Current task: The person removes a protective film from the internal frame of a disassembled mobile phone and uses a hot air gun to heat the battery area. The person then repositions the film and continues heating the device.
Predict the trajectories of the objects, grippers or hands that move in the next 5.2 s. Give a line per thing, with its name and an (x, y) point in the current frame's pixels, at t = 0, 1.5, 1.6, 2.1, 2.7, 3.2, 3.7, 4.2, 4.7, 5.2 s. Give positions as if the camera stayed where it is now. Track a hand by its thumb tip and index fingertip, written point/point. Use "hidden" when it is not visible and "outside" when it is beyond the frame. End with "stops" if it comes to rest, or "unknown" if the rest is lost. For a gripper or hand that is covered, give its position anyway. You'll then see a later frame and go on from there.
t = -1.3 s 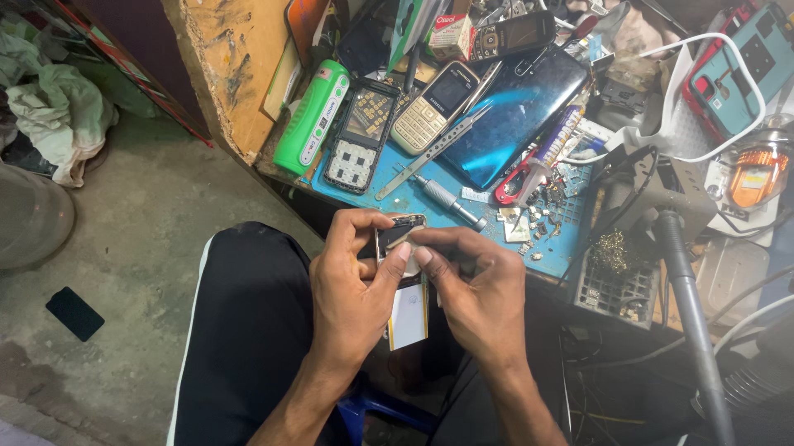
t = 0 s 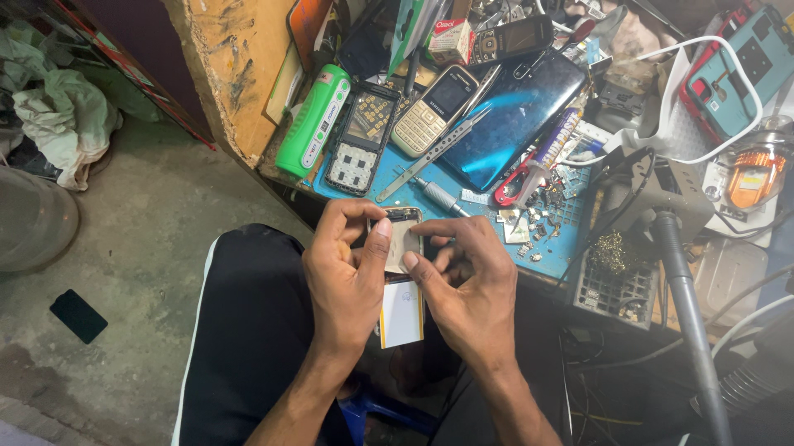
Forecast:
disassembled phone with white panel and grey film: (399, 276) (407, 279) (409, 280) (413, 286) (413, 286) (414, 289) (419, 288) (411, 279) (416, 270) (421, 266)
left hand: (389, 223)/(383, 215) (405, 234)/(387, 203) (407, 239)/(389, 213) (417, 241)/(399, 226) (412, 234)/(402, 226) (414, 237)/(406, 227) (419, 259)/(427, 247) (406, 239)/(416, 220) (416, 248)/(420, 211) (415, 222)/(397, 196)
right hand: (408, 255)/(418, 232) (425, 244)/(438, 220) (427, 244)/(440, 219) (439, 233)/(448, 224) (431, 241)/(446, 224) (431, 244)/(445, 225) (438, 242)/(456, 237) (428, 252)/(448, 218) (430, 244)/(433, 220) (434, 242)/(442, 210)

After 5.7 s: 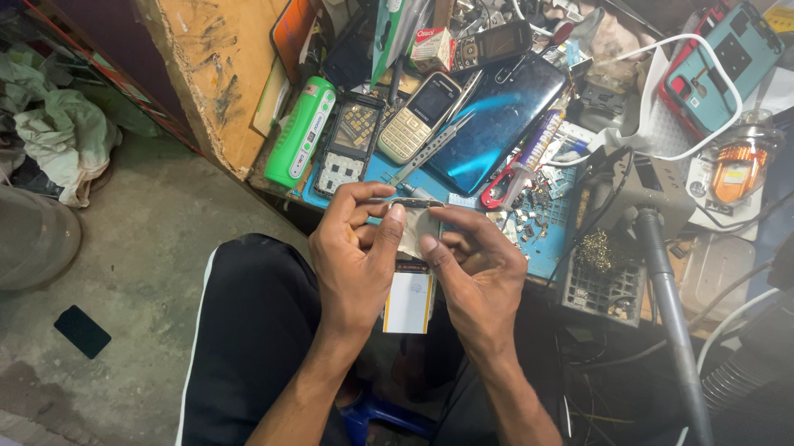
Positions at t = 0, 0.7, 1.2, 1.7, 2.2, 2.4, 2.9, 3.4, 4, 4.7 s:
left hand: (401, 209)/(393, 191) (405, 216)/(398, 187) (403, 226)/(409, 216) (407, 231)/(415, 208) (409, 239)/(416, 210) (407, 238)/(411, 213) (395, 232)/(411, 216) (409, 249)/(418, 214) (407, 232)/(391, 185) (413, 229)/(405, 190)
right hand: (426, 241)/(434, 212) (428, 239)/(437, 211) (426, 244)/(435, 205) (433, 242)/(436, 204) (427, 248)/(435, 206) (438, 249)/(433, 216) (428, 248)/(429, 235) (436, 240)/(438, 230) (435, 242)/(447, 224) (441, 227)/(449, 218)

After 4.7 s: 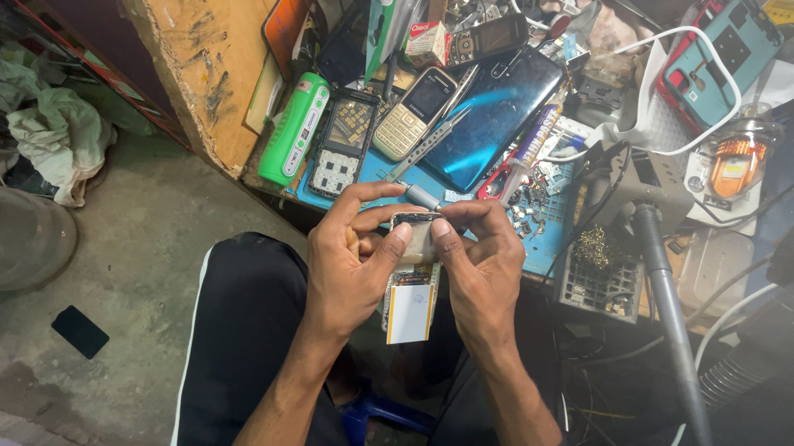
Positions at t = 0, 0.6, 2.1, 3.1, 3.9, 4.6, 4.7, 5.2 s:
left hand: (409, 226)/(400, 187) (401, 222)/(405, 201) (401, 245)/(404, 181) (403, 226)/(403, 192) (415, 232)/(417, 208) (420, 237)/(421, 212) (415, 232)/(420, 204) (408, 236)/(403, 180)
right hand: (438, 224)/(445, 215) (441, 223)/(440, 213) (430, 239)/(438, 212) (422, 243)/(429, 214) (427, 237)/(440, 205) (431, 232)/(436, 219) (432, 232)/(437, 216) (433, 237)/(440, 202)

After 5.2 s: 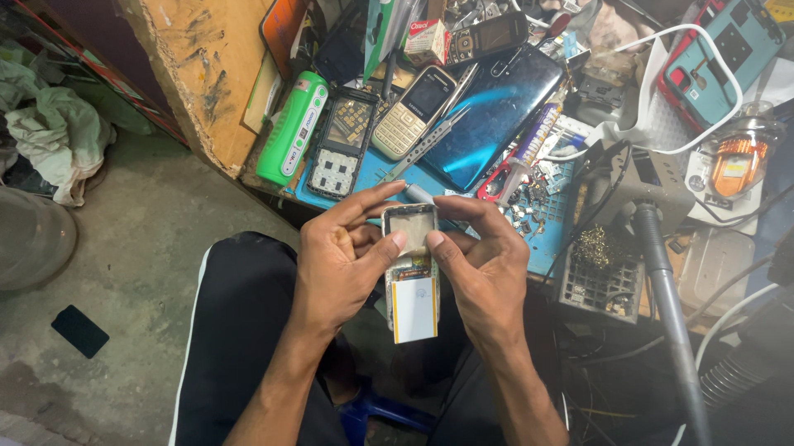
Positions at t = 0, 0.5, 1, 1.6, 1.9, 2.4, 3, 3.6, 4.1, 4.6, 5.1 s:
left hand: (407, 237)/(403, 180) (409, 238)/(403, 180) (409, 220)/(402, 172) (353, 204)/(352, 191) (354, 202)/(355, 177) (431, 214)/(428, 153) (428, 212)/(422, 162) (429, 219)/(414, 164) (428, 216)/(422, 179) (409, 212)/(396, 172) (406, 242)/(388, 195)
right hand: (432, 238)/(440, 202) (434, 235)/(441, 210) (431, 235)/(438, 209) (428, 236)/(444, 200) (430, 237)/(447, 201) (430, 239)/(451, 202) (429, 241)/(451, 204) (427, 244)/(448, 205) (428, 245)/(447, 208) (435, 240)/(458, 207) (435, 242)/(450, 220)

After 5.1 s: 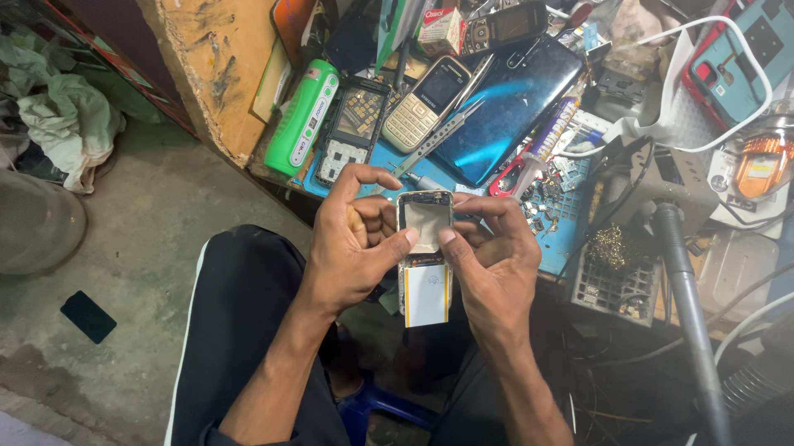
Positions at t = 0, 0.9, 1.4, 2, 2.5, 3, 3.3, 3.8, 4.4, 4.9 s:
disassembled phone with white panel and grey film: (426, 258) (426, 257) (429, 254) (404, 220) (413, 220) (402, 223) (401, 221) (406, 226) (407, 219) (401, 214)
soldering iron with grey handle: (679, 263) (679, 263) (679, 263) (679, 263) (679, 263) (679, 263) (679, 263) (676, 268) (707, 293) (562, 252)
left hand: (414, 233)/(397, 184) (418, 233)/(412, 182) (407, 213)/(425, 184) (369, 182)/(383, 156) (365, 186)/(421, 170) (357, 176)/(408, 150) (356, 173)/(407, 149) (366, 178)/(421, 177) (369, 178)/(417, 170) (355, 175)/(402, 158)
right hand: (444, 234)/(460, 211) (442, 233)/(442, 214) (461, 220)/(446, 208) (455, 223)/(447, 209) (447, 231)/(450, 211) (535, 281)/(526, 260) (602, 309)/(645, 290) (612, 259)/(664, 228) (711, 354)/(721, 288) (583, 283)/(565, 250)

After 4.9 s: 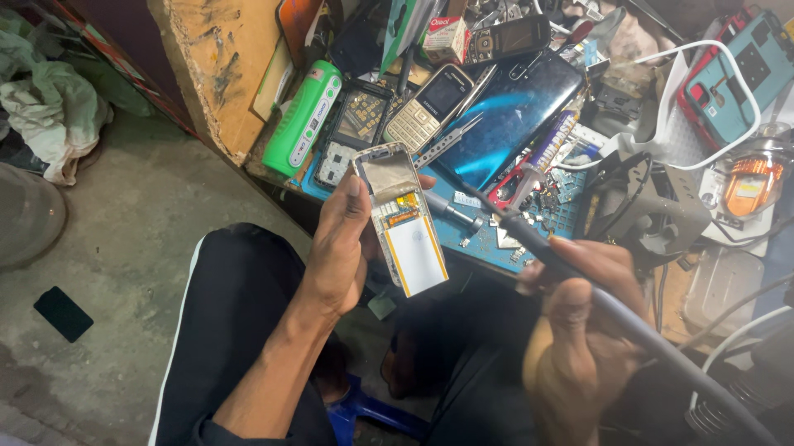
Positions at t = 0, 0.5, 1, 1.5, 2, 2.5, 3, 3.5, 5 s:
disassembled phone with white panel and grey film: (401, 219) (411, 214) (420, 215) stops
soldering iron with grey handle: (558, 261) (531, 263) (504, 269) (503, 271) (500, 272) (503, 272) (492, 275) (497, 276) (477, 285)
left hand: (357, 179)/(403, 164) (365, 183)/(400, 152) (388, 197)/(385, 140) (395, 198)/(391, 140) stops
right hand: (579, 292)/(562, 260) (521, 275)/(528, 256) (489, 268)/(503, 253) (484, 270)/(499, 256) (479, 269)/(495, 257) (481, 270)/(497, 255) (471, 274)/(488, 259) (476, 274)/(493, 259) (452, 284)/(470, 270)

